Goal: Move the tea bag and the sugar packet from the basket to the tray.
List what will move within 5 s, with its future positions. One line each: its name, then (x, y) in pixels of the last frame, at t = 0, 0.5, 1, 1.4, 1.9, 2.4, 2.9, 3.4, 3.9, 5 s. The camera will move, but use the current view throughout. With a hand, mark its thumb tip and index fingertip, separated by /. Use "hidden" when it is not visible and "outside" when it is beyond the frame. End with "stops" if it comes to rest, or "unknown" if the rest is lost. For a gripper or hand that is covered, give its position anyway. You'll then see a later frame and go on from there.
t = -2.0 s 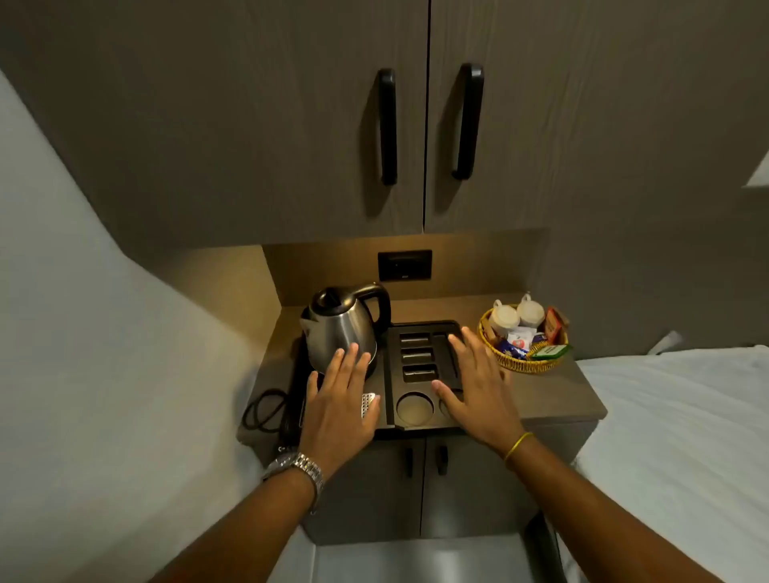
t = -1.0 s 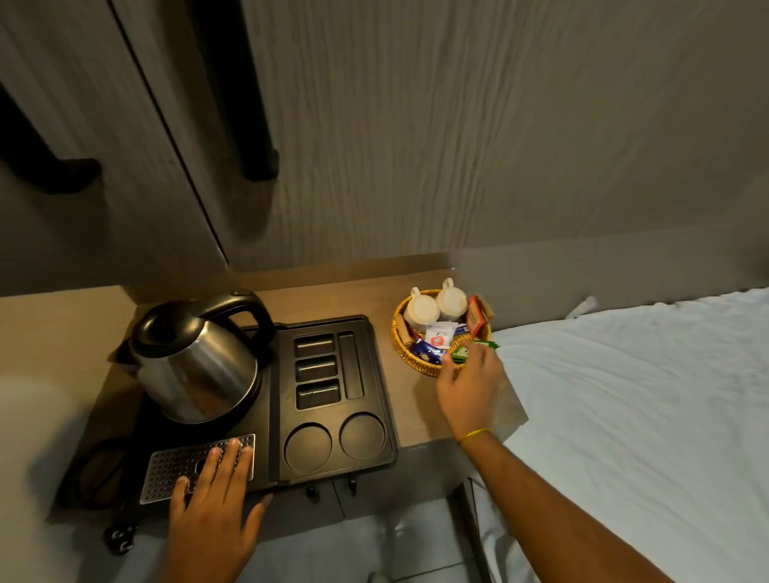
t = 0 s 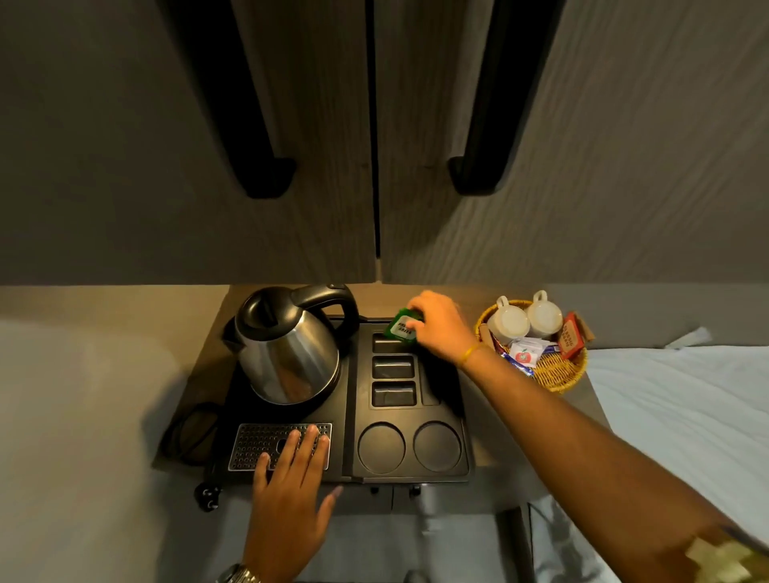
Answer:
green tea bag: (404, 326) (381, 335) (392, 325) stops
red Classic Assam tea bag: (571, 337) (571, 337) (571, 337) (578, 327) (577, 324) (398, 352) (386, 366) (389, 357) stops
left hand: (339, 489)/(320, 447) (340, 493)/(321, 452) (349, 483)/(325, 446) (352, 484)/(333, 431) (346, 483)/(323, 446) stops
right hand: (409, 321)/(410, 313) (392, 342)/(387, 322) (413, 309)/(427, 323) (580, 334)/(596, 342) (585, 328)/(585, 339) (404, 349)/(403, 342) (392, 371)/(389, 357) (390, 368)/(394, 340) (427, 343)/(429, 325) (536, 353)/(541, 349)

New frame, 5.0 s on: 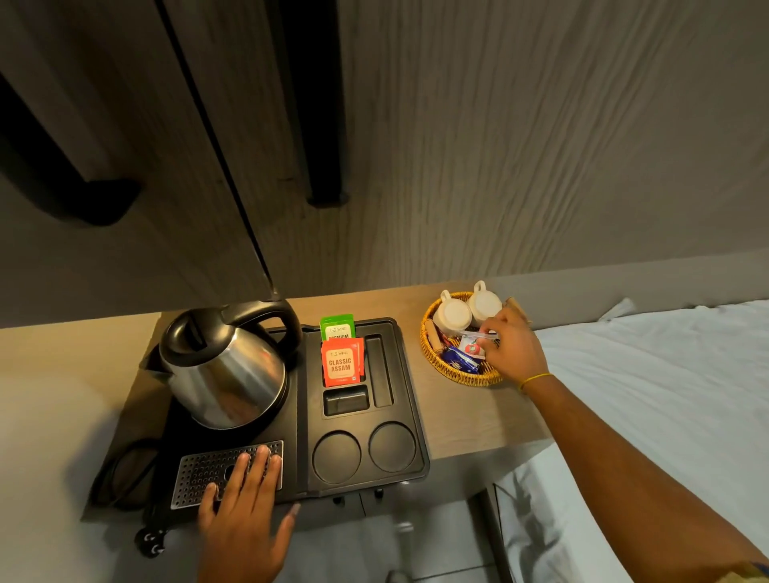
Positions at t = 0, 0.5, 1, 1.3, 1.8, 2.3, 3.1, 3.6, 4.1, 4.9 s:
white sugar packet: (475, 344) (397, 364) (340, 399) stops
blue sachet: (461, 361) (461, 361) (461, 361) (461, 361) (463, 359) (465, 357) (466, 340) (379, 373) (381, 387) (381, 387)
right hand: (481, 341)/(484, 337) (402, 363)/(404, 362) (342, 397)/(343, 385) (343, 404)/(344, 378) (450, 343)/(455, 340) (453, 360)/(458, 358) (459, 350)/(463, 338) (376, 383)/(383, 365) (429, 349)/(433, 347) (445, 350)/(435, 333)

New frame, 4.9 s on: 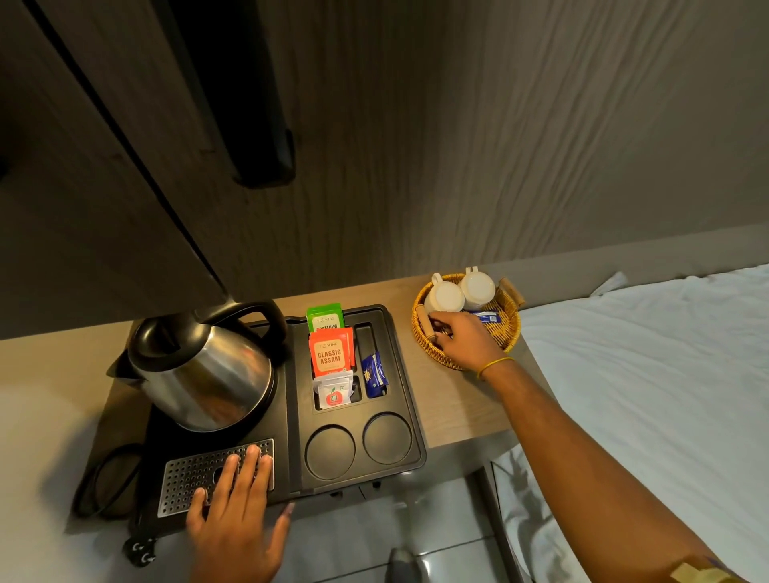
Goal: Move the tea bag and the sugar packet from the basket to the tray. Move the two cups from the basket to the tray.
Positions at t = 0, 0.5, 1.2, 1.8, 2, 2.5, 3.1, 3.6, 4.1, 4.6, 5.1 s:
red-brown coffee sachet: hidden (442, 325) (453, 311) (363, 337) (362, 342) (365, 349) stops
white cup: (445, 298) (445, 298) (445, 298) (445, 298) (445, 298) (445, 298) (441, 297) (361, 364) (321, 454) stops
right hand: (438, 336)/(427, 318) (440, 330)/(437, 320) (435, 308)/(438, 301) (368, 347)/(369, 340) (356, 349)/(367, 339) (400, 317)/(407, 307) (435, 318)/(437, 280) (358, 396)/(352, 347) (317, 488)/(309, 432) (306, 492)/(304, 422) (440, 312)/(449, 286)

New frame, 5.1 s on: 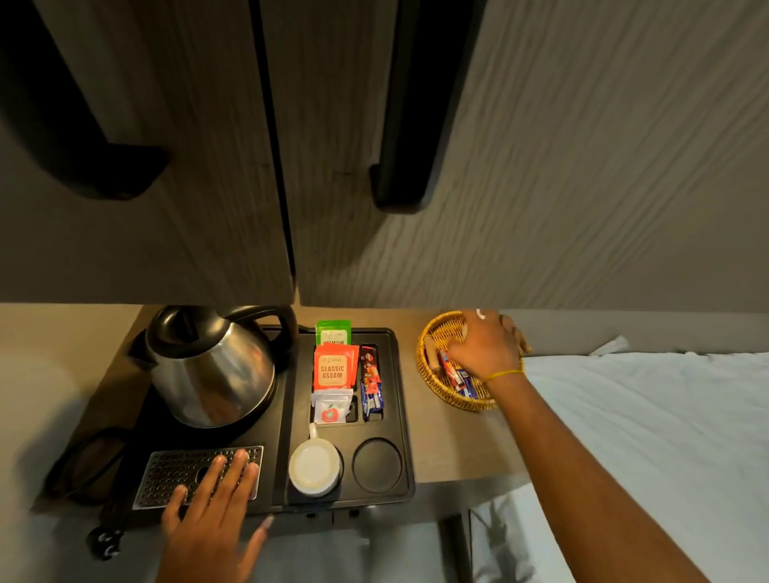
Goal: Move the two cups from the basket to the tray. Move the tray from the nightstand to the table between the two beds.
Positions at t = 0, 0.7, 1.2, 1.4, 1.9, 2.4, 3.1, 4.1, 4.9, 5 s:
white sugar packet: (332, 408) (332, 408) (332, 408) (332, 408) (332, 408) (334, 420) (343, 425) hidden hidden hidden
blue sachet: (373, 399) (373, 399) (373, 399) (373, 399) (373, 399) (374, 412) (388, 416) hidden hidden hidden
red-brown coffee sachet: (370, 368) (370, 368) (370, 368) (370, 368) (370, 368) (372, 380) (381, 383) hidden hidden hidden
white cup: (315, 466) (315, 466) (315, 466) (315, 466) (315, 466) (316, 483) (334, 498) hidden hidden hidden
white cup: (481, 327) (437, 362) (378, 464) (379, 463) (380, 464) (384, 475) (409, 481) hidden hidden hidden
black tray: (281, 417) (281, 417) (281, 417) (281, 417) (287, 421) (286, 434) (288, 447) outside hidden hidden
steel electric kettle: (210, 367) (210, 367) (210, 367) (210, 367) (210, 367) (207, 370) (194, 373) hidden hidden hidden
left hand: (272, 519)/(249, 470) (267, 523)/(251, 468) (269, 528)/(256, 464) (272, 524)/(256, 469) (143, 455)/(113, 464) (143, 439)/(133, 487) (109, 482)/(124, 513) outside unknown
right hand: (450, 344)/(462, 321) (420, 389)/(424, 350) (362, 489)/(364, 436) (354, 495)/(365, 435) (386, 448)/(417, 433) (376, 451)/(397, 447) (412, 457)/(411, 463) unknown

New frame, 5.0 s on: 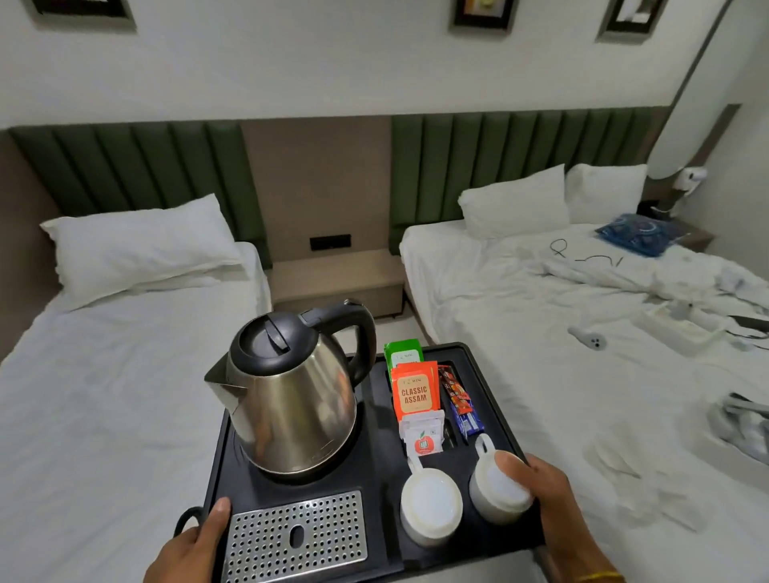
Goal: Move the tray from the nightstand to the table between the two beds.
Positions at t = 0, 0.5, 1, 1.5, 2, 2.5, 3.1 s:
green tea bag: (404, 352) (362, 231) (347, 185) (342, 169) (339, 237) (338, 252) (339, 253)
red Classic Assam tea bag: (415, 388) (370, 255) (353, 201) (347, 182) (342, 246) (341, 258) (342, 260)
white sugar packet: (423, 434) (375, 284) (357, 220) (350, 197) (344, 256) (343, 267) (344, 268)
blue sachet: (469, 421) (403, 276) (376, 213) (365, 190) (355, 253) (353, 264) (354, 265)
red-brown coffee sachet: (455, 389) (396, 257) (371, 201) (361, 181) (352, 246) (350, 259) (351, 260)
white cup: (430, 505) (378, 322) (360, 244) (353, 215) (347, 270) (345, 277) (346, 279)
white cup: (501, 486) (423, 314) (389, 236) (375, 207) (362, 265) (360, 273) (360, 275)
black tray: (374, 462) (342, 288) (335, 221) (332, 198) (331, 259) (331, 270) (331, 272)
steel electric kettle: (290, 394) (292, 241) (299, 193) (304, 176) (311, 241) (313, 254) (313, 256)
left hand: (226, 491)/(237, 529) (281, 289)/(285, 292) (291, 226)/(273, 235) (286, 203)/(290, 210) (298, 261)/(296, 269) (300, 274)/(299, 283) (303, 275)/(298, 283)
right hand: (497, 465)/(484, 466) (422, 307)/(419, 308) (386, 228)/(384, 231) (368, 195)/(369, 201) (359, 256)/(359, 262) (356, 264)/(356, 271) (359, 268)/(361, 274)

